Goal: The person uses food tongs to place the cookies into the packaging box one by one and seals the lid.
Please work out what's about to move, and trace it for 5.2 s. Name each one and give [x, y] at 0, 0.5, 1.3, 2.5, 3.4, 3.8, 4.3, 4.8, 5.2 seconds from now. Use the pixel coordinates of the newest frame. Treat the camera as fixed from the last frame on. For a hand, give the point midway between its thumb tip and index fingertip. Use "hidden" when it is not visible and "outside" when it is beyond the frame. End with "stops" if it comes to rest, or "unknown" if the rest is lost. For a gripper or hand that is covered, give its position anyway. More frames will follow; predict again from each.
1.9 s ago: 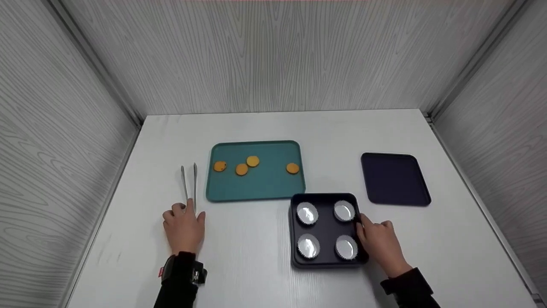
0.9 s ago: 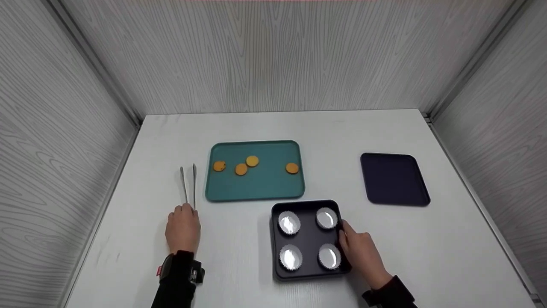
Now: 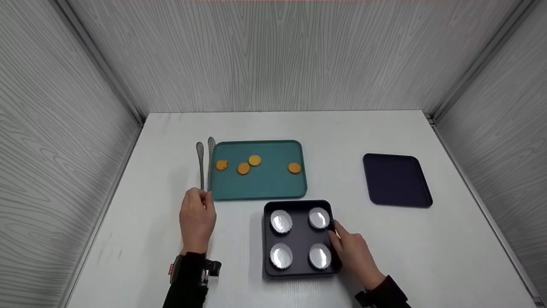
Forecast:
metal food tongs: [206, 168] [231, 160] [289, 165] [333, 190] [328, 192] [328, 191] [333, 190] [333, 185] [326, 177]
left hand: [206, 191] [228, 189] [282, 201] [320, 226] [327, 232] [319, 230] [273, 217] [258, 216] [260, 218]
right hand: [326, 222] [335, 211] [335, 192] [322, 190] [320, 200] [320, 200] [326, 197] [329, 193] [327, 185]

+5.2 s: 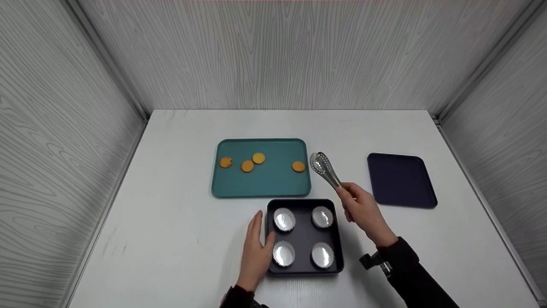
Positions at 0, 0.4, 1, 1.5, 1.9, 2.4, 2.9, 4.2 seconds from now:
metal food tongs: [331, 175] [326, 174] [317, 176] [314, 174] [313, 172] [312, 172] [315, 175] [330, 201]
round orange cookie: [298, 166] [298, 166] [298, 166] [298, 166] [298, 163] [300, 162] [302, 163] [313, 185]
right hand: [331, 184] [328, 180] [320, 180] [319, 177] [317, 172] [319, 173] [323, 176] [340, 204]

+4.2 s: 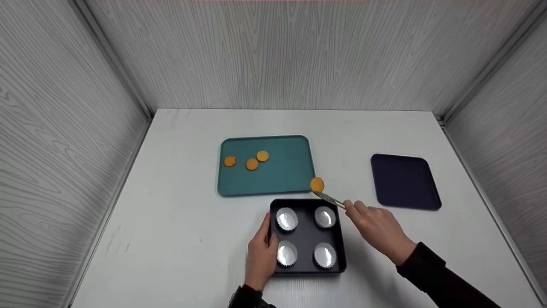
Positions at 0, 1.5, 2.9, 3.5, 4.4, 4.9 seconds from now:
metal food tongs: [334, 201] [341, 227] [340, 216] [329, 197] [304, 176] [293, 170]
round orange cookie: [317, 185] [324, 216] [319, 217] stops
right hand: [344, 204] [353, 232] [350, 221] [337, 201] [310, 177] [300, 171]

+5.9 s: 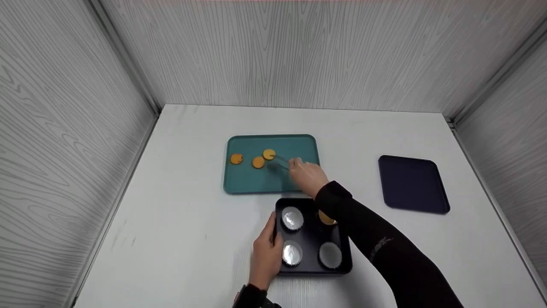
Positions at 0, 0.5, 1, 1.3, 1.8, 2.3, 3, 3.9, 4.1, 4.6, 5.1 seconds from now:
metal food tongs: [285, 163] [282, 162] [281, 161] [281, 158] [279, 156] [282, 158] [279, 151] [278, 154] [277, 155] [281, 153] [292, 153]
round yellow cookie: [269, 154] [269, 154] [269, 151] [269, 150] [269, 150] [269, 150] [269, 150] [271, 152] [271, 152] [276, 150] [284, 149]
right hand: [291, 160] [288, 158] [287, 159] [286, 157] [282, 155] [288, 162] [282, 156] [280, 157] [280, 160] [285, 156] [297, 153]

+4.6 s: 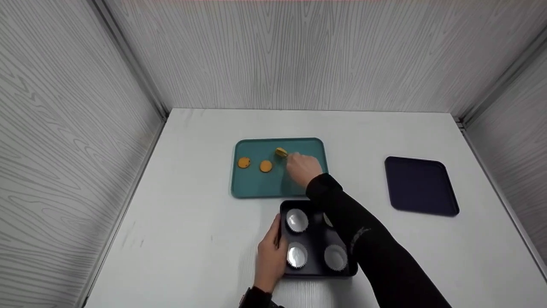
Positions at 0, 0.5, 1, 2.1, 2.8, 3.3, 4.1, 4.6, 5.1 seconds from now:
metal food tongs: [286, 156] [297, 156] [307, 160] [315, 176] [315, 195] [314, 217] [313, 223] stops
round yellow cookie: [280, 152] [288, 151] [296, 155] [300, 169] [296, 187] [294, 209] [295, 217] stops
right hand: [290, 158] [302, 156] [313, 162] [322, 178] [326, 199] [325, 218] stops

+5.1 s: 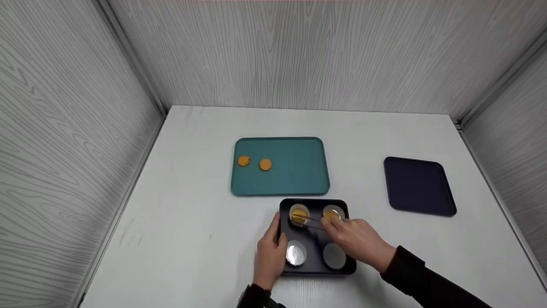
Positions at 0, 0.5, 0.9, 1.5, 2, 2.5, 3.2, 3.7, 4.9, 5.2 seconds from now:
metal food tongs: [312, 222] [313, 220] [315, 211] [313, 194] [309, 190] [298, 183] [289, 175] [282, 173] stops
right hand: [324, 219] [324, 221] [325, 212] [321, 197] [315, 191] [304, 182] [294, 176] [287, 171] [282, 169] [287, 169]

